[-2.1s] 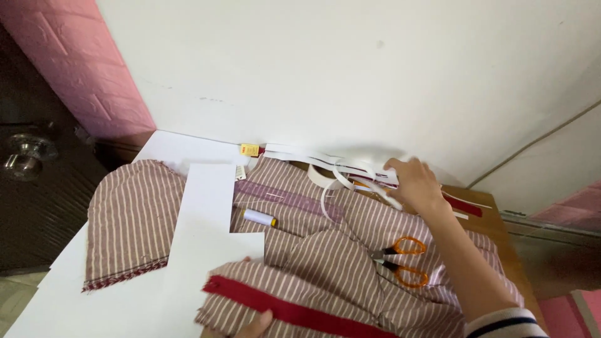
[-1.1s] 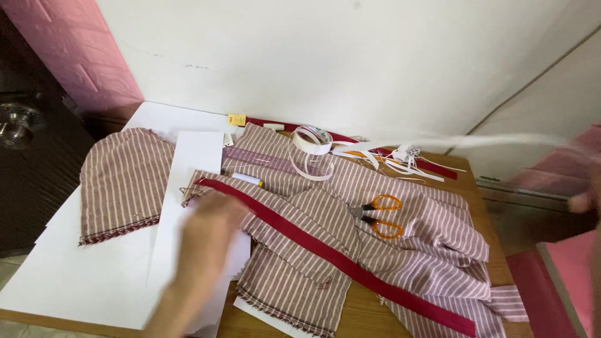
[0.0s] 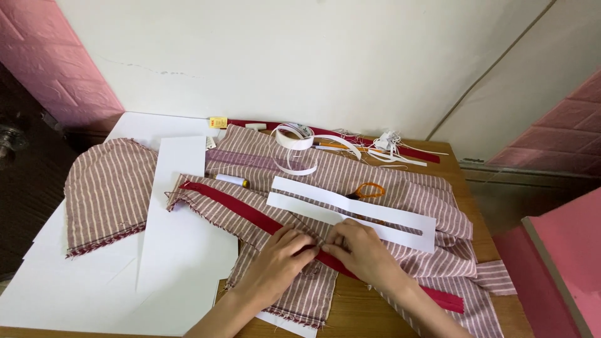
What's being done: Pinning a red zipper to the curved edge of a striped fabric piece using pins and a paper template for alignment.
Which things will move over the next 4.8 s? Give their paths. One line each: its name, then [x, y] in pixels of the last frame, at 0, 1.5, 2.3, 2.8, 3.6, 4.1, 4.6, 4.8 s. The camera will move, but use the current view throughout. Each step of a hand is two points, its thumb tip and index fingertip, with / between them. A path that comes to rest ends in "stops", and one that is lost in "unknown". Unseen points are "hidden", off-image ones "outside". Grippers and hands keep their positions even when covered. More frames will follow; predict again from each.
striped fabric piece with red zipper: [258, 218] [255, 220] [260, 222] [258, 224] [253, 232] [248, 228] stops
left hand: [295, 266]/[315, 254] [317, 272]/[318, 262] [328, 287]/[333, 271] [310, 271]/[318, 235] [326, 219]/[321, 224] [323, 211]/[319, 213] [334, 215]/[328, 223] [334, 210]/[329, 218]
right hand: [327, 250]/[329, 248] [322, 236]/[323, 242] [321, 241]/[318, 249] [335, 252]/[327, 252] [338, 239]/[343, 257] [342, 254]/[346, 252] [342, 245]/[348, 222] [336, 248]/[340, 237]

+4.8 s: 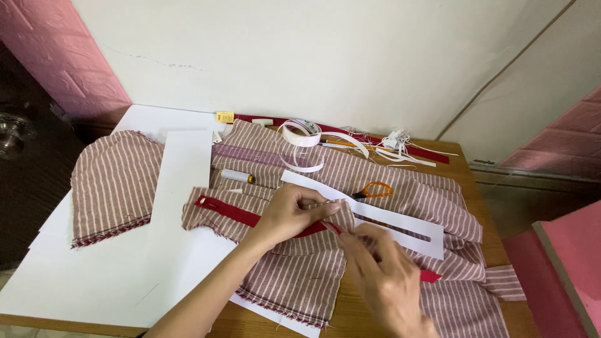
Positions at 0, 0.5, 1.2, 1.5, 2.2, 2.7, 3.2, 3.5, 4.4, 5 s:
striped fabric piece with red zipper: [255, 222] [262, 223] [262, 225] [297, 242] [306, 245] [318, 239] [322, 250] [328, 234] [347, 208] [318, 190]
left hand: [339, 209]/[334, 216] [339, 205]/[335, 212] [338, 217]/[340, 211] [336, 235]/[341, 200] [335, 231]/[337, 211] [347, 233]/[349, 207] [307, 261]/[304, 231] [256, 259]/[249, 248] [241, 223]/[232, 225] [233, 237]/[238, 216]
right hand: [341, 247]/[345, 236] [335, 246]/[346, 231] [341, 233]/[339, 230] [339, 229]/[340, 230] [358, 225]/[363, 219] [345, 240]/[347, 234] [375, 251]/[371, 252] [419, 220]/[410, 215] [447, 193]/[441, 191] [424, 130]/[429, 126]

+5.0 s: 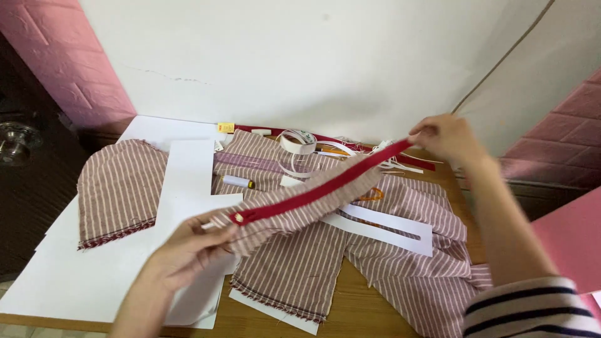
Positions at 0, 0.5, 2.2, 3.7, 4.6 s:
striped fabric piece with red zipper: [315, 194] [321, 209] [297, 167] [297, 172] [300, 176]
white slotted paper template: [359, 218] [359, 218] [360, 213] [379, 227] [381, 236]
left hand: [234, 239]/[239, 220] [298, 254]/[291, 261] [339, 218]/[329, 205] [327, 221]/[314, 208] [334, 228]/[315, 212]
right hand: [409, 140]/[414, 135] [409, 240]/[415, 236] [351, 258]/[332, 243] [360, 242]/[363, 261] [351, 243]/[355, 259]

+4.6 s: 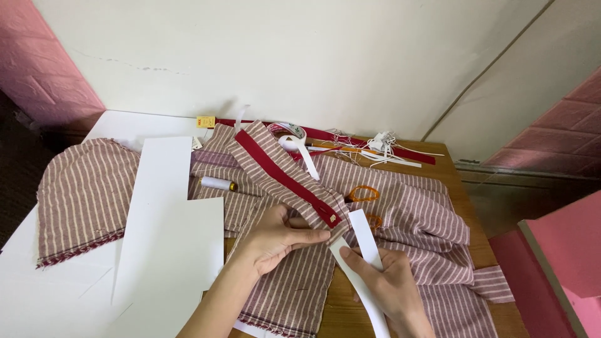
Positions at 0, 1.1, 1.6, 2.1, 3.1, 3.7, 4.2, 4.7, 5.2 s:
striped fabric piece with red zipper: [284, 178] [279, 181] [279, 182] [278, 184] [286, 192] [283, 189] [277, 186] [285, 193] [283, 197]
white slotted paper template: [366, 286] [395, 291] [390, 293] [397, 292] [394, 296] [398, 299] [397, 302] [396, 308] [394, 310]
left hand: [322, 237]/[302, 217] [325, 233]/[316, 225] [329, 237]/[322, 223] [333, 238]/[329, 227] [331, 236]/[323, 239] [331, 240]/[320, 223] [325, 237]/[314, 230] [311, 226]/[312, 232] [319, 233]/[314, 237]
right hand: [342, 253]/[346, 270] [361, 264]/[350, 265] [341, 252]/[341, 262] [353, 252]/[349, 255] [340, 252]/[346, 256] [353, 258]/[351, 270] stops

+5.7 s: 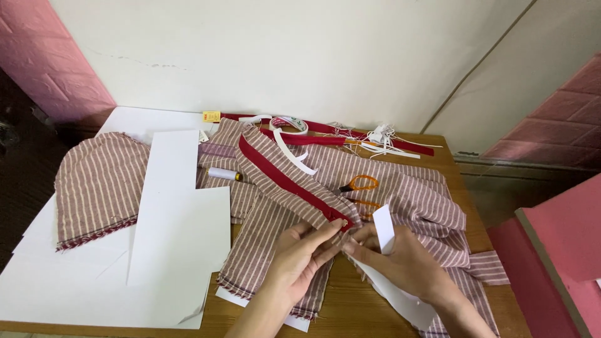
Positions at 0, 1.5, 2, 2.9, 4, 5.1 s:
striped fabric piece with red zipper: [287, 184] [285, 181] [285, 182] [290, 186] [295, 190] [296, 193]
white slotted paper template: [396, 296] [386, 297] [387, 298] [388, 297] [397, 307] [395, 313]
left hand: [335, 227]/[320, 228] [342, 205]/[335, 211] [345, 210]/[338, 213] [355, 223]/[335, 228] [367, 239]/[348, 228] [358, 237]/[360, 234]
right hand: [348, 252]/[349, 247] [365, 242]/[357, 249] [363, 251]/[356, 255] [358, 248]/[351, 247] [370, 257]/[373, 276] [376, 260]/[373, 277]

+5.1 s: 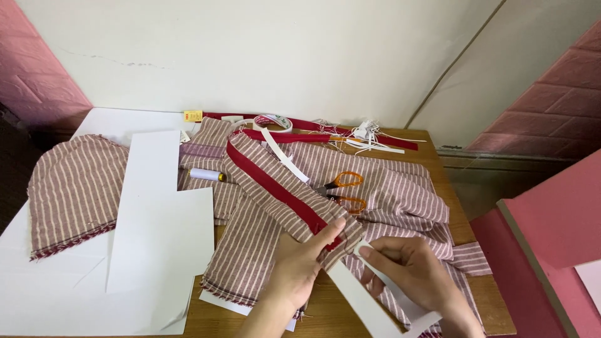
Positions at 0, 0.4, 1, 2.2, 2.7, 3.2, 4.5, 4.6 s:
striped fabric piece with red zipper: [280, 192] [283, 189] [279, 189] [271, 191] [271, 191] [275, 194] [274, 208] [274, 209]
white slotted paper template: [380, 310] [367, 313] [344, 308] [335, 306] [332, 305] [341, 308] [322, 323] [324, 324]
left hand: [342, 235]/[345, 232] [352, 231]/[331, 208] [338, 228]/[322, 210] [323, 226]/[316, 221] [325, 234]/[316, 216] [332, 239]/[321, 215] [330, 257]/[321, 258] [332, 258]/[323, 261]
right hand: [360, 257]/[359, 274] [356, 254]/[348, 253] [342, 255]/[333, 258] [328, 262]/[318, 264] [325, 266]/[320, 273] [331, 261]/[323, 261] [331, 284]/[323, 294] [332, 284]/[325, 300]

